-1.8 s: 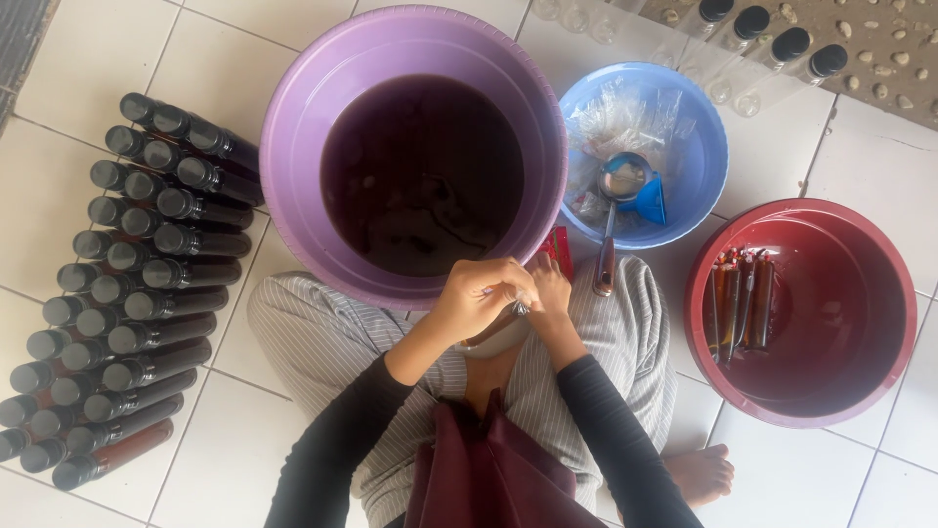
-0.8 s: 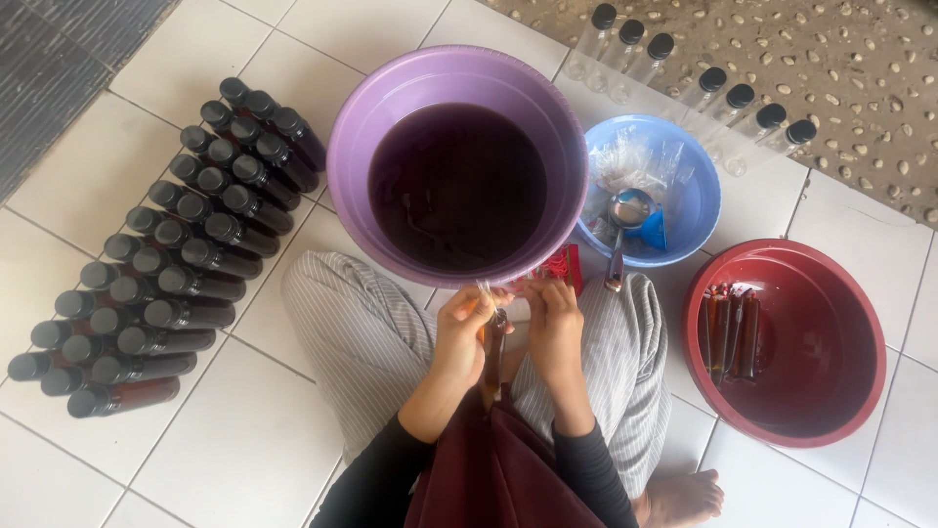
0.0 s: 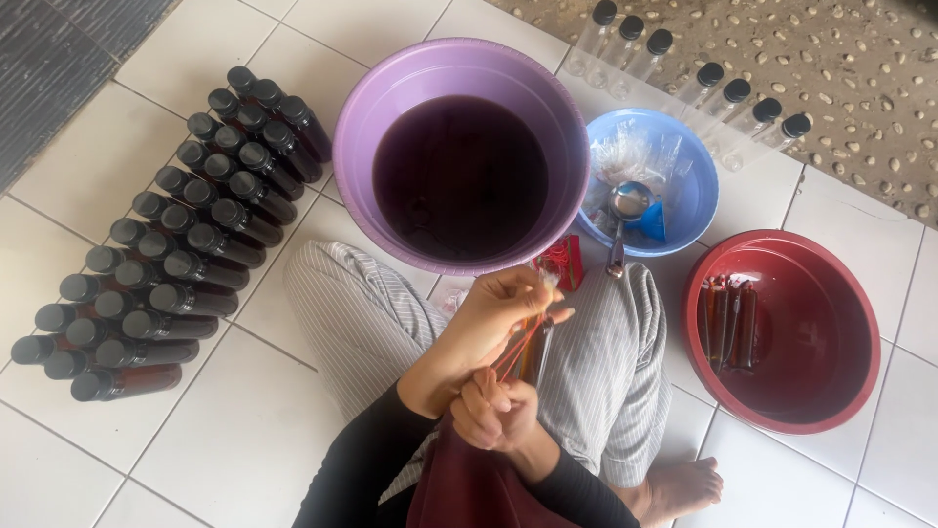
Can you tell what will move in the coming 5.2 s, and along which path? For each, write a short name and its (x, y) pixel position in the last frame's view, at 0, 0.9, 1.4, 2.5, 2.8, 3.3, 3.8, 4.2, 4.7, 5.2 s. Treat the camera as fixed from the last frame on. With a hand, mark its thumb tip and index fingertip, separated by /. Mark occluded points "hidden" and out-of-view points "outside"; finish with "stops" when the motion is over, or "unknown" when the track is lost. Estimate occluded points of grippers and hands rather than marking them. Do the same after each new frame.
plastic tube of brown liquid: (538, 340) (558, 353) (594, 354) (556, 385) (512, 309) (499, 264) (493, 262) (491, 268) (515, 264) (526, 261)
red rubber band: (516, 349) hidden hidden hidden (542, 292) hidden hidden hidden hidden hidden
left hand: (551, 294)/(547, 301) (536, 287)/(531, 292) (539, 280)/(528, 282) (555, 298)/(535, 309) (517, 269)/(511, 282) (533, 273)/(539, 277) (513, 254)/(503, 260) (475, 246)/(469, 260) (537, 255)/(523, 267) (532, 279)/(543, 242)
right hand: (497, 390)/(508, 409) (528, 303)/(536, 315) (546, 350)/(551, 363) (502, 377)/(488, 398) (585, 295)/(575, 315) (506, 307)/(511, 279) (489, 294)/(491, 321) (569, 291)/(543, 309) (516, 284)/(500, 284) (515, 283)/(523, 287)

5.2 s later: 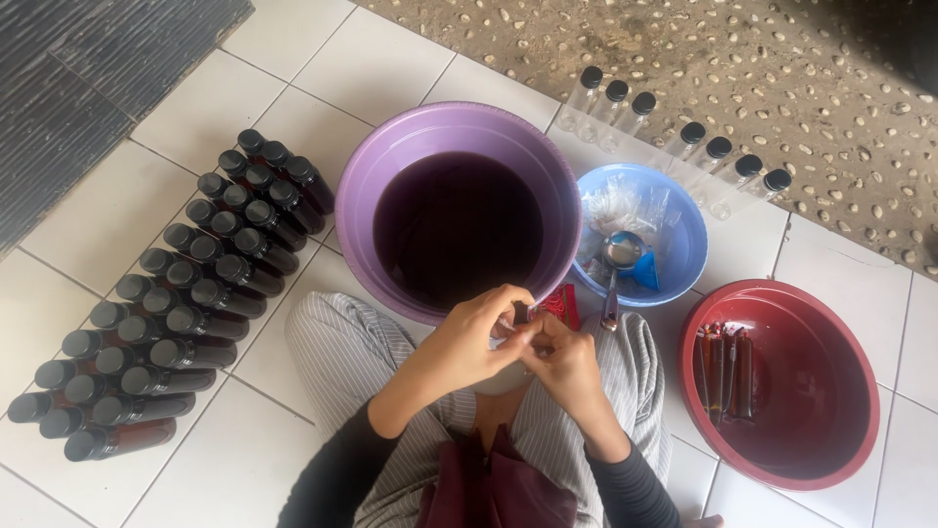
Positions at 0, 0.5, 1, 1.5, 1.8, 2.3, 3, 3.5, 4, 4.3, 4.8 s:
plastic tube of brown liquid: (519, 318) (516, 342) (512, 341) (505, 342) (503, 348) (495, 345) (515, 329) (520, 330) (518, 333) (513, 326) (508, 321)
red rubber band: hidden hidden hidden hidden hidden hidden (520, 332) (540, 341) (547, 336) (537, 325) (518, 320)
left hand: (524, 338)/(534, 302) (505, 356)/(521, 336) (498, 354)/(509, 345) (524, 350)/(515, 347) (527, 370)/(515, 363) (520, 381)/(518, 364) (525, 320)/(521, 320) (529, 354)/(536, 365) (520, 339)/(495, 329) (517, 334)/(490, 328) (502, 322)/(493, 312)
right hand: (509, 338)/(517, 341) (520, 350)/(528, 351) (518, 355)/(523, 353) (512, 362)/(515, 357) (516, 368)/(509, 358) (521, 366)/(516, 361) (541, 356)/(535, 333) (546, 322)/(572, 288) (544, 325)/(560, 304) (532, 319)/(567, 315) (530, 317)/(537, 311)

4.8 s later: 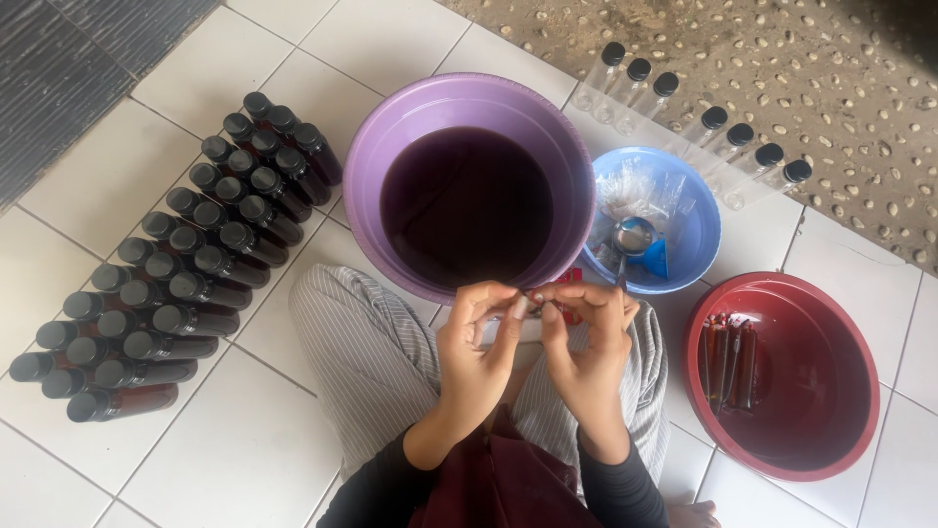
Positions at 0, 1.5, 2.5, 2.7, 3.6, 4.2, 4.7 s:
plastic tube of brown liquid: (526, 304) (528, 320) (503, 309) (519, 307) (668, 347) (746, 383) (763, 370)
left hand: (520, 305)/(511, 294) (532, 321)/(525, 332) (493, 311)/(483, 332) (509, 316)/(490, 339) (639, 294)/(640, 288) (717, 361)/(739, 330) (733, 354)/(748, 345)
right hand: (548, 301)/(556, 295) (572, 312)/(555, 261) (560, 331)/(517, 280) (560, 317)/(534, 281) (676, 388)/(685, 369) (742, 418)/(750, 417) (712, 395)/(724, 391)

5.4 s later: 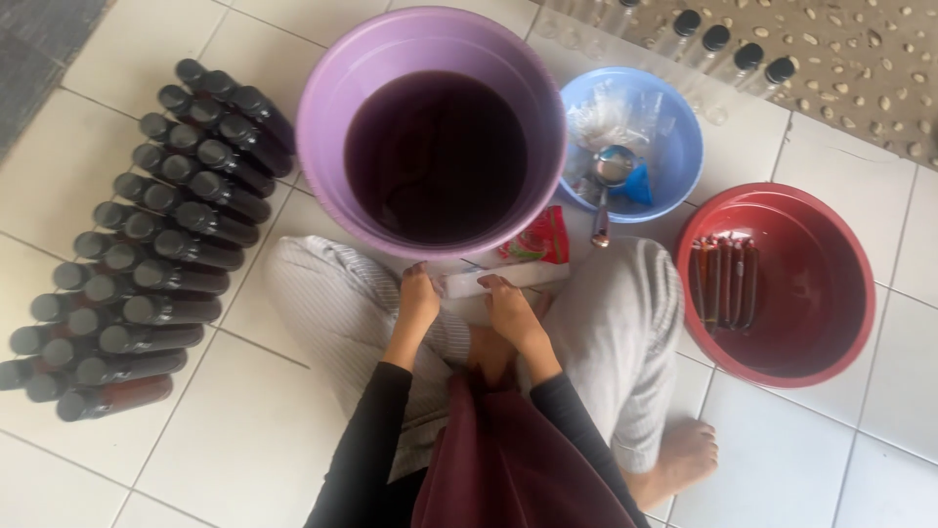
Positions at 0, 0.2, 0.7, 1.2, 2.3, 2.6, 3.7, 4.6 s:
pack of clear plastic sleeves: (501, 279) (506, 279) (511, 277) (465, 287) (488, 276) (470, 274) (459, 280) (442, 287)
left hand: (440, 284)/(426, 270) (441, 282)/(426, 272) (453, 279)/(454, 276) (454, 290)/(443, 286) (484, 276)/(473, 266) (459, 276)/(458, 273) (437, 277)/(435, 276) (413, 268)/(411, 269)
right hand: (488, 296)/(479, 282) (478, 281)/(457, 263) (468, 272)/(469, 270) (470, 270)/(474, 262) (493, 264)/(496, 260) (474, 270)/(470, 255) (461, 279)/(469, 268) (448, 278)/(453, 277)

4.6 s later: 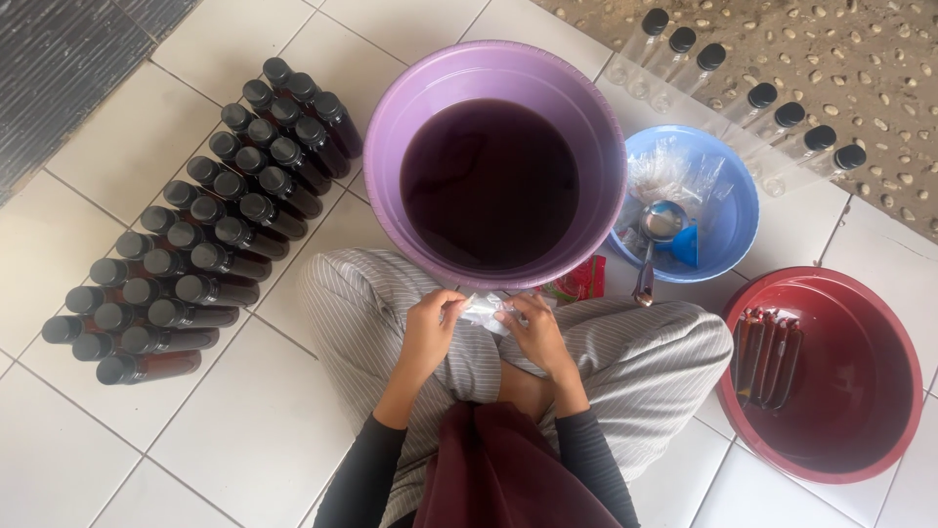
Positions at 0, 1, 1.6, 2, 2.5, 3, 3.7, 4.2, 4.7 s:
pack of clear plastic sleeves: (482, 315) (499, 321) (495, 336) stops
clear plastic sleeve: hidden (507, 313) (537, 321) (548, 318) (549, 286) (647, 272) (660, 256) (604, 258) (585, 266)
blue funnel: (682, 245) (682, 245) (682, 245) (682, 245) (682, 245) (683, 249) (695, 251) (653, 250) (629, 252)
left hand: (467, 301)/(464, 300) (497, 313)/(496, 309) (448, 341)/(444, 341) (482, 337)/(506, 336) (593, 260)/(620, 280) (652, 272)/(647, 286) (667, 260)/(663, 253) (608, 260)/(605, 262) (601, 277)/(587, 276)
right hand: (497, 314)/(501, 313) (505, 317)/(485, 343) (616, 303)/(607, 296) (587, 329)/(572, 322) (549, 348)/(547, 353) (696, 271)/(691, 289) (740, 269)/(730, 256) (691, 272)/(675, 275) (669, 274)/(658, 273)

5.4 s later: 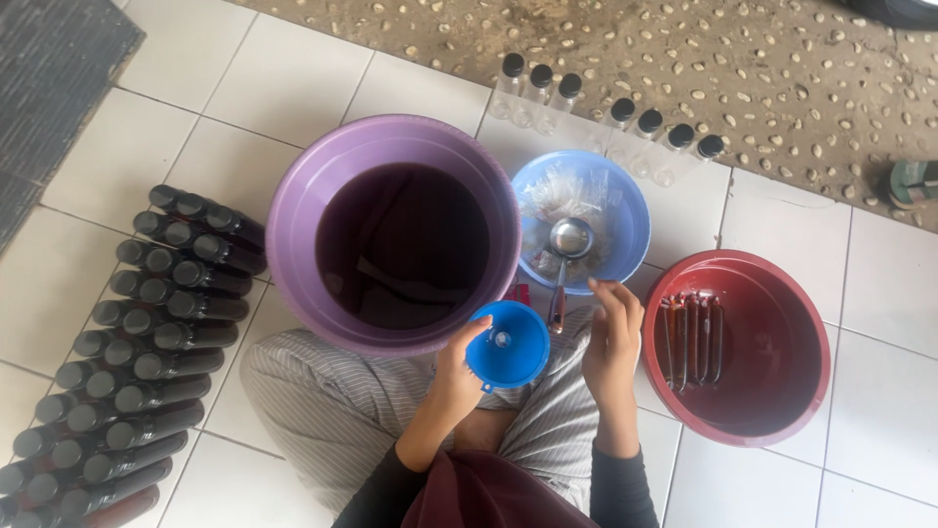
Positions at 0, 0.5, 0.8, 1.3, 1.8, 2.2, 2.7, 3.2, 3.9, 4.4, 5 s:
clear plastic sleeve: hidden hidden hidden (393, 389) (389, 391) (400, 373) (397, 353) (395, 336) hidden hidden hidden
blue funnel: (507, 345) (516, 342) (500, 346) (380, 343) (385, 347) (394, 322) (393, 275) (388, 272) (386, 251) (376, 246) (377, 262)
metal ladle with brown handle: (561, 273) (562, 270) (577, 269) (478, 234) (440, 272) (425, 275) (443, 295) (440, 309) (446, 296) (477, 234) (459, 278)
left hand: (501, 354)/(480, 314) (502, 361)/(503, 313) (478, 371)/(488, 319) (377, 365)/(349, 326) (379, 368)/(354, 322) (397, 347)/(353, 298) (402, 300)/(318, 259) (386, 298)/(316, 238) (380, 280)/(313, 222) (371, 268)/(326, 222) (373, 278)/(330, 243)
right hand: (601, 314)/(591, 282) (555, 320)/(542, 291) (538, 295)/(548, 300) (473, 279)/(467, 267) (453, 295)/(446, 290) (450, 311)/(442, 302) (482, 353)/(469, 344) (492, 373)/(472, 387) (477, 374)/(477, 385) (480, 295)/(475, 293) (465, 301)/(462, 299)

